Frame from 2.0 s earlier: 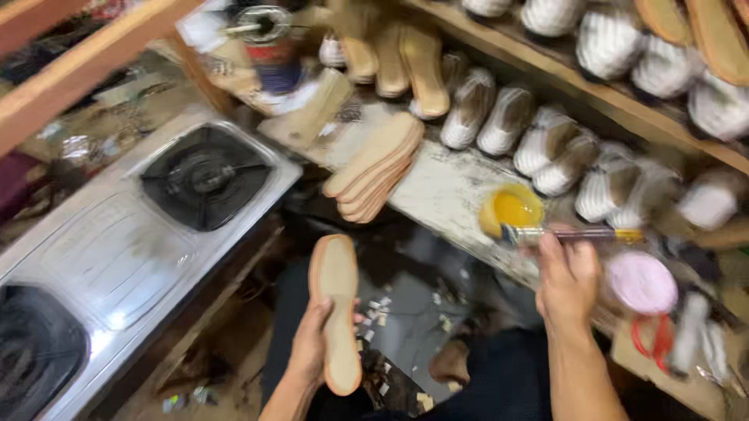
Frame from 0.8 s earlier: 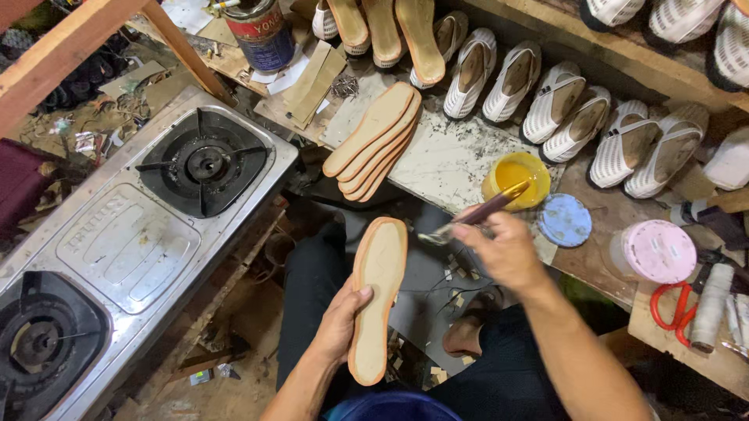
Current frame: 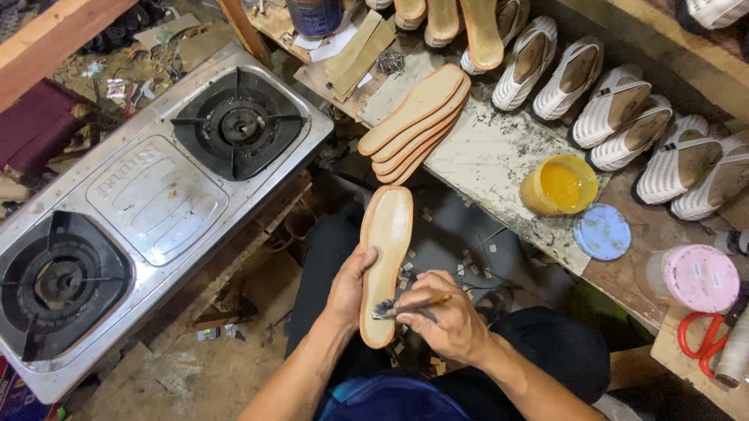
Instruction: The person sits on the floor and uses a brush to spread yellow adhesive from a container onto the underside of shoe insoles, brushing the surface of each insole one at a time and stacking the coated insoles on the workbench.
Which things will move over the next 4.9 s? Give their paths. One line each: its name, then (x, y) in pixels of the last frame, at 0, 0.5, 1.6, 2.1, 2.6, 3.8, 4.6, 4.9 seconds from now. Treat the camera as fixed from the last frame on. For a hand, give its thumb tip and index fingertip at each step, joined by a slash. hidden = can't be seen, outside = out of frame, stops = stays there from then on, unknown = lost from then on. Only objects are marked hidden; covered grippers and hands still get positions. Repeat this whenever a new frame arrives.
glue brush with maroon and yellow handle: (412, 306) (501, 271) (545, 211) (430, 222) (380, 281) (584, 210) (586, 250) (474, 274)
tan insole with orange edge: (385, 265) (333, 247) (371, 284) (374, 294) (363, 280) (358, 302) (363, 300) (388, 310)
left hand: (373, 251)/(391, 240) (322, 238)/(341, 224) (363, 284)/(372, 249) (371, 298)/(375, 245) (335, 258)/(364, 238) (336, 289)/(359, 275) (345, 292)/(367, 274) (368, 303)/(388, 274)
right hand: (400, 320)/(404, 308) (477, 283)/(479, 276) (528, 219)/(526, 215) (405, 230)/(412, 221) (368, 299)/(370, 290) (560, 213)/(568, 211) (565, 255)/(569, 253) (455, 282)/(458, 272)

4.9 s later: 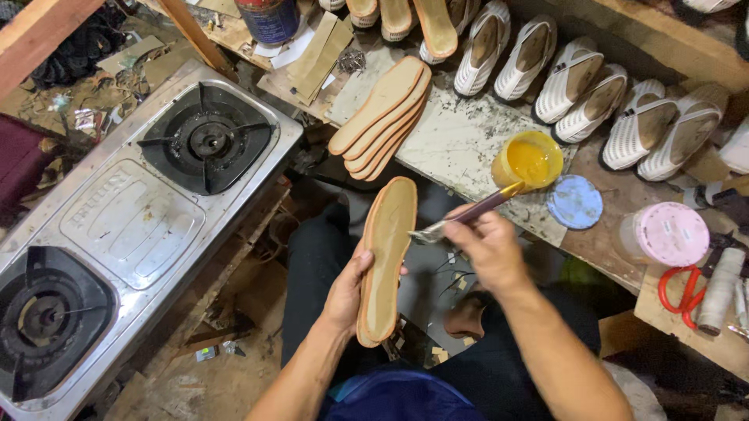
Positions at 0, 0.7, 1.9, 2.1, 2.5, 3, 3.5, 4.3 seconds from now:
glue brush with maroon and yellow handle: (468, 214) (413, 300) (473, 213) (431, 241) (427, 257) (407, 257) (448, 222) (528, 51)
tan insole with orange edge: (387, 260) (367, 248) (388, 282) (387, 282) (349, 245) (355, 238) (389, 198) (491, 26)
tan insole with orange edge: hidden hidden hidden hidden (315, 238) (323, 242) (328, 239) (335, 240)
left hand: (366, 254)/(383, 227) (346, 240)/(362, 220) (371, 280)/(387, 244) (371, 280)/(388, 247) (332, 253)/(329, 220) (339, 246)/(324, 217) (313, 239)/(315, 211) (324, 233)/(335, 215)
right hand: (451, 224)/(452, 215) (394, 320)/(394, 311) (443, 214)/(449, 208) (416, 248)/(420, 241) (418, 266)/(419, 243) (396, 285)/(400, 240) (432, 246)/(440, 203) (512, 73)/(535, 30)

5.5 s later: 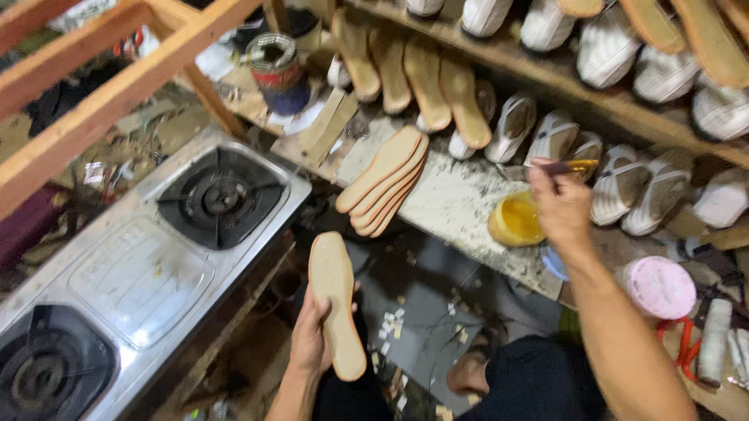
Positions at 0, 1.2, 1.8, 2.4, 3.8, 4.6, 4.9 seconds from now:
glue brush with maroon and yellow handle: (550, 170) (557, 245) (476, 285) (423, 326) (545, 220) (498, 269) (460, 287)
tan insole with orange edge: (335, 305) (377, 359) (411, 359) (394, 331) (363, 323) (396, 334) (395, 335)
left hand: (326, 299)/(332, 268) (362, 331)/(370, 294) (398, 334)/(409, 294) (365, 297)/(398, 273) (335, 311)/(354, 283) (381, 320)/(397, 285) (381, 320)/(394, 285)
right hand: (532, 170)/(533, 161) (545, 256)/(551, 248) (451, 293)/(456, 287) (408, 342)/(409, 332) (533, 224)/(536, 224) (479, 282)/(479, 271) (439, 297)/(443, 290)

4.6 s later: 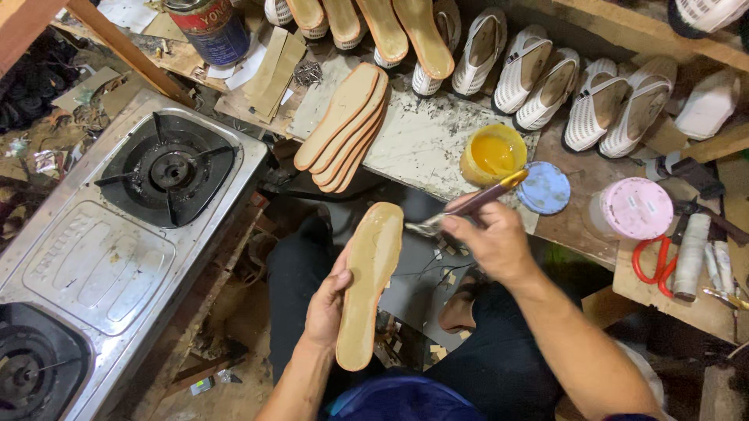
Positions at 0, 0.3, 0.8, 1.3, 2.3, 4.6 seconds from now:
glue brush with maroon and yellow handle: (470, 203) (430, 228) (424, 231) (399, 272) (391, 302) hidden
tan insole with orange edge: (366, 285) (366, 287) (367, 282) (359, 262) (311, 240) hidden
left hand: (348, 273)/(365, 235) (348, 273)/(363, 235) (350, 268)/(367, 228) (340, 261)/(355, 221) (289, 246)/(292, 204) (279, 242)/(286, 236)
right hand: (451, 220)/(451, 209) (409, 242)/(413, 233) (404, 246)/(407, 237) (385, 293)/(387, 282) (359, 319)/(362, 306) unknown

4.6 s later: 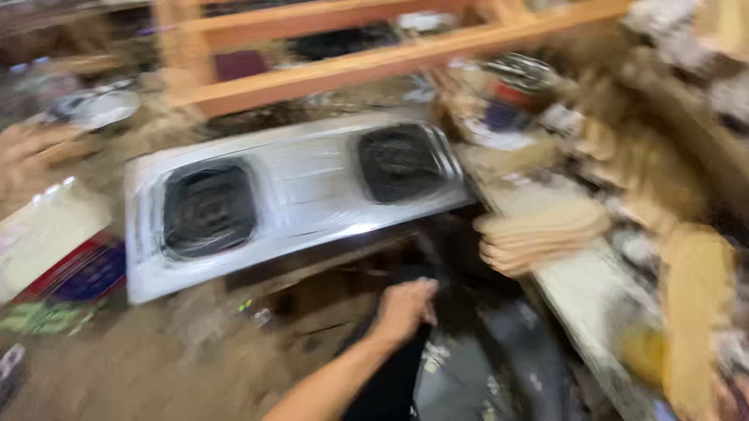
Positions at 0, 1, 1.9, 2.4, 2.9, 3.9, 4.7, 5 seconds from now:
glue brush with maroon and yellow handle: hidden (723, 324) outside outside outside outside outside outside
tan insole with orange edge: hidden (707, 269) (744, 309) (514, 345) (505, 367) (492, 341) (507, 343) (514, 346)
left hand: (437, 300)/(441, 299) (415, 304)/(411, 333) (465, 342)/(466, 349) (504, 369)/(515, 337) (488, 390)/(500, 363) (486, 364)/(496, 335) (492, 370)/(502, 329) (493, 364)/(505, 330)

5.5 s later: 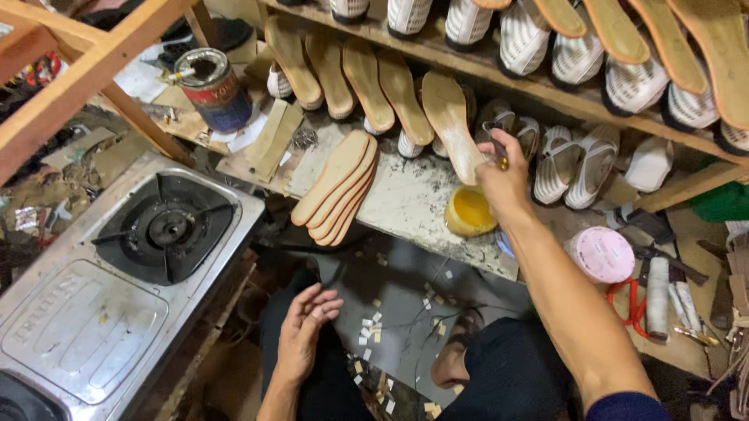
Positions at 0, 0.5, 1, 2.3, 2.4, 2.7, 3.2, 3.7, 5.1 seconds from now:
glue brush with maroon and yellow handle: (496, 147) (477, 125) (473, 127) (494, 132) (494, 133) (526, 160) (480, 297) (436, 265) (447, 295)
tan insole with orange edge: (452, 126) (441, 110) stops
stack of tan insoles: (337, 186) (337, 186) (337, 186) (337, 186) (337, 186) (337, 186) (334, 181) (416, 354) (393, 391)
left hand: (316, 307)/(318, 283) (319, 303)/(323, 283) (322, 303)/(326, 283) (325, 304)/(330, 285) (325, 303)/(330, 284) (337, 270)/(329, 247) (327, 225)/(314, 194) (389, 400)/(411, 375) (370, 410)/(410, 403)
right hand: (479, 168)/(492, 131) (465, 142)/(476, 113) (460, 143)/(471, 116) (480, 133)/(487, 123) (483, 133)/(489, 122) (507, 157)/(514, 142) (466, 299)/(468, 277) (442, 307)/(433, 248) (436, 299)/(433, 279)

